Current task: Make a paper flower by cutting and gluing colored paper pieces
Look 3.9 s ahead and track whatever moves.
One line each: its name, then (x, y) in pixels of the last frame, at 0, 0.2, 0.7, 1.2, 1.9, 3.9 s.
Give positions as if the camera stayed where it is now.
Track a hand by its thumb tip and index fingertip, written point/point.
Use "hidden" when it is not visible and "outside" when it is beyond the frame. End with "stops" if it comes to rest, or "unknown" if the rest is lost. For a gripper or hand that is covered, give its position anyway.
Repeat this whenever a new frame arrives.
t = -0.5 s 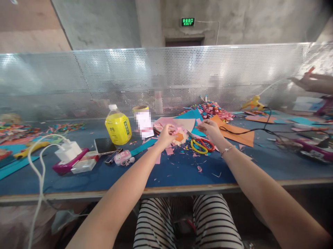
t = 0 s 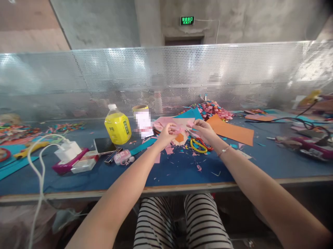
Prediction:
pink paper flower with orange center: (180, 138) (180, 137) (178, 131) (176, 128) (179, 128) (182, 133)
small pink paper petal: (191, 123) (187, 125) (192, 121) (194, 122) (188, 128) (187, 129)
right hand: (193, 126)/(196, 126) (190, 128)/(193, 128) (194, 125)/(198, 124) (197, 123)/(201, 123) (188, 128)/(190, 128) (188, 132)/(187, 130)

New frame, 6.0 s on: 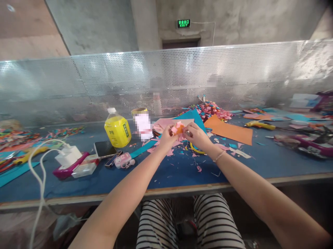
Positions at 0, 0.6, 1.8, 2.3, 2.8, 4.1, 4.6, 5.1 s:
pink paper flower with orange center: (179, 130) (178, 132) (171, 134) (172, 136) hidden (173, 145) stops
small pink paper rectangle: (158, 161) (158, 161) (158, 161) (158, 161) (158, 161) (158, 161) (157, 162) (164, 151)
left hand: (180, 135)/(176, 127) (182, 137)/(178, 130) (172, 138)/(167, 132) (173, 138)/(169, 130) (196, 133)/(198, 127) unknown

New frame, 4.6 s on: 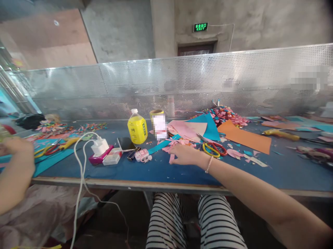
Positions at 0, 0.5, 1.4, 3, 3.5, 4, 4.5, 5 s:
small pink paper rectangle: (172, 158) (179, 150) (191, 135) (188, 133) (184, 125) (185, 132) (187, 132) (188, 132)
yellow hot glue gun: (279, 133) (279, 133) (279, 133) hidden hidden (215, 121) (206, 128) (207, 128)
right hand: (171, 161)/(171, 158) (179, 146)/(175, 145) (190, 135)/(192, 135) unknown

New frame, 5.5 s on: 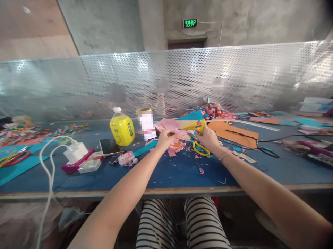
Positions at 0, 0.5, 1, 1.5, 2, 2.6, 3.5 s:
small pink paper rectangle: (176, 131) (174, 128) (173, 127) (171, 127) (170, 128) (173, 128) (176, 128)
yellow hot glue gun: (196, 127) (199, 125) (212, 125) (226, 124) (249, 134) stops
left hand: (179, 135)/(178, 134) (176, 132)/(174, 132) (175, 130)/(170, 128) (173, 130)/(169, 128) (173, 130)/(168, 129) (175, 130)/(170, 129) (177, 130)/(172, 130)
right hand: (197, 133)/(200, 132) (198, 132)/(204, 128) (209, 132)/(217, 127) (231, 131)/(235, 124) (219, 126)/(217, 124) (174, 130)/(177, 131) (178, 128)/(180, 129)

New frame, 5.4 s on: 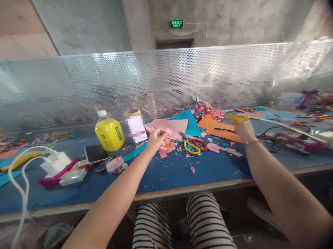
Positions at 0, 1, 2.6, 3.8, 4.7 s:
yellow hot glue gun: hidden (191, 128) (224, 127) (227, 131) (227, 131)

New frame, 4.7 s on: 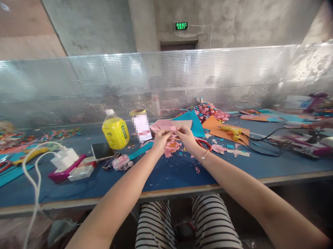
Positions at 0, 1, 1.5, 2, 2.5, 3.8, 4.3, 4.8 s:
pink paper flower with orange center: (173, 145) (173, 147) (174, 139) (173, 141) (176, 133) (174, 137) (174, 138) (168, 129)
small pink paper rectangle: (173, 129) (183, 129) (183, 129) stops
left hand: (174, 132)/(172, 132) (170, 147)/(172, 142) (169, 137)/(169, 131) (170, 141)/(171, 136) (169, 136)/(172, 133) (172, 129)/(170, 129) (173, 137)/(169, 134) (165, 130)/(160, 131)
right hand: (174, 130)/(177, 132) (184, 127)/(190, 127) (186, 126)/(190, 126) (186, 126)/(191, 126) (184, 126)/(188, 126) (186, 125)/(190, 125) stops

